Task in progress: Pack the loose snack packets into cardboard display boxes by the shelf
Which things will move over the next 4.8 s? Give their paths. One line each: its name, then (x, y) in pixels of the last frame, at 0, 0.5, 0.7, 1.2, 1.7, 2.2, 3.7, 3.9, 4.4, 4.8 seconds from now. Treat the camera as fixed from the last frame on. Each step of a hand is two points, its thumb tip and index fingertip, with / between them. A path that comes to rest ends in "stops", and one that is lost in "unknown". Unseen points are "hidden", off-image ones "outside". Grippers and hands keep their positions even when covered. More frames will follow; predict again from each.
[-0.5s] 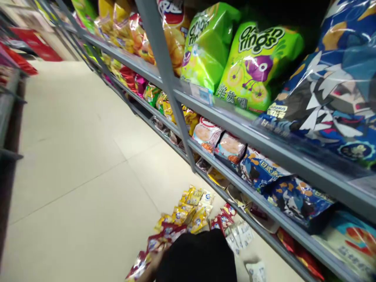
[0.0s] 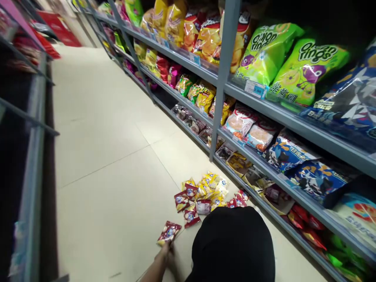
yellow and white display box: (277, 197) (277, 197) (277, 197) (277, 197) (277, 201) (276, 206) (280, 231) (287, 267) outside outside

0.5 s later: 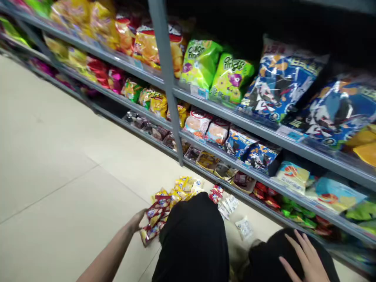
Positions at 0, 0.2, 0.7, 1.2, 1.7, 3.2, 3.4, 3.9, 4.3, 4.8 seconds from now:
yellow and white display box: (243, 182) (243, 182) (243, 182) (243, 184) (242, 187) (244, 204) (248, 227) (268, 272) outside (279, 269)
left hand: (150, 208)/(151, 212) (164, 182)/(166, 180) (241, 192)/(235, 196) (236, 205)/(229, 200) (246, 217)/(239, 213) unknown
right hand: (286, 260)/(287, 237) (291, 254)/(292, 235) (245, 219)/(244, 209) unknown

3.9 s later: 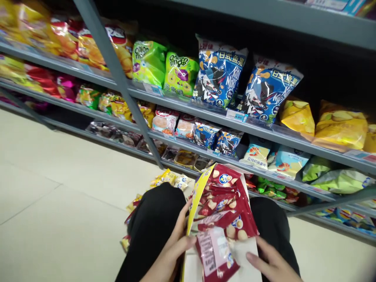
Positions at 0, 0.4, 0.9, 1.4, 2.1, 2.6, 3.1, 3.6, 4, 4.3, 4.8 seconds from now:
yellow and white display box: (222, 227) (236, 237) (226, 220) (225, 217) (223, 220) (223, 224) (226, 227) (226, 229) (223, 231) (227, 230) (224, 225)
left hand: (195, 235)/(190, 201) (200, 252)/(201, 205) (197, 231)/(198, 203) (203, 217)/(213, 214) (208, 189)/(211, 192) (206, 201)/(216, 197) (212, 197)/(214, 200) (217, 224)/(224, 219) (207, 237)/(218, 228) (213, 202)/(219, 197) (207, 222)/(210, 221)
right hand: (250, 250)/(244, 230) (231, 194)/(230, 176) (225, 209)/(219, 210) (229, 179)/(222, 177) (235, 190)/(234, 187) (246, 197)/(241, 195) (247, 218)/(246, 210) (243, 235)/(243, 235) (240, 243)/(239, 217) (228, 270)/(220, 253) (223, 243)/(213, 226)

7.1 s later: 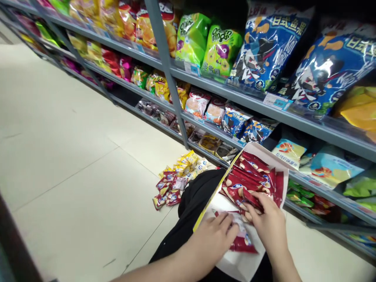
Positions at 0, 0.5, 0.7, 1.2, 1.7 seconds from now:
dark red packet with pink label: (240, 237) (246, 211) (242, 204) (238, 201) (245, 217)
left hand: (228, 234)/(233, 227) (234, 205)/(234, 206) (231, 197)/(234, 196) (227, 195)/(221, 195) (233, 202)/(229, 194)
right hand: (247, 203)/(247, 196) (248, 218)/(252, 207) (240, 212)/(243, 199) (276, 204)/(267, 198) (271, 211)/(272, 198)

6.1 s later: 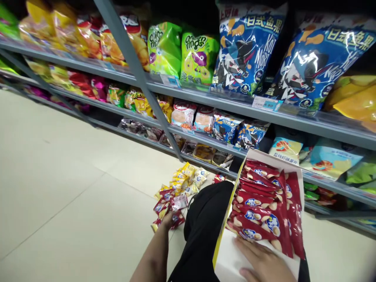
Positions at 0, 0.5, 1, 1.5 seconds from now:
yellow and white display box: (261, 221) (260, 216) (264, 220) (270, 225)
dark red packet with yellow picture: hidden (172, 191) (256, 228) (255, 237)
right hand: (250, 271)/(235, 241) (246, 264)/(232, 232) unknown

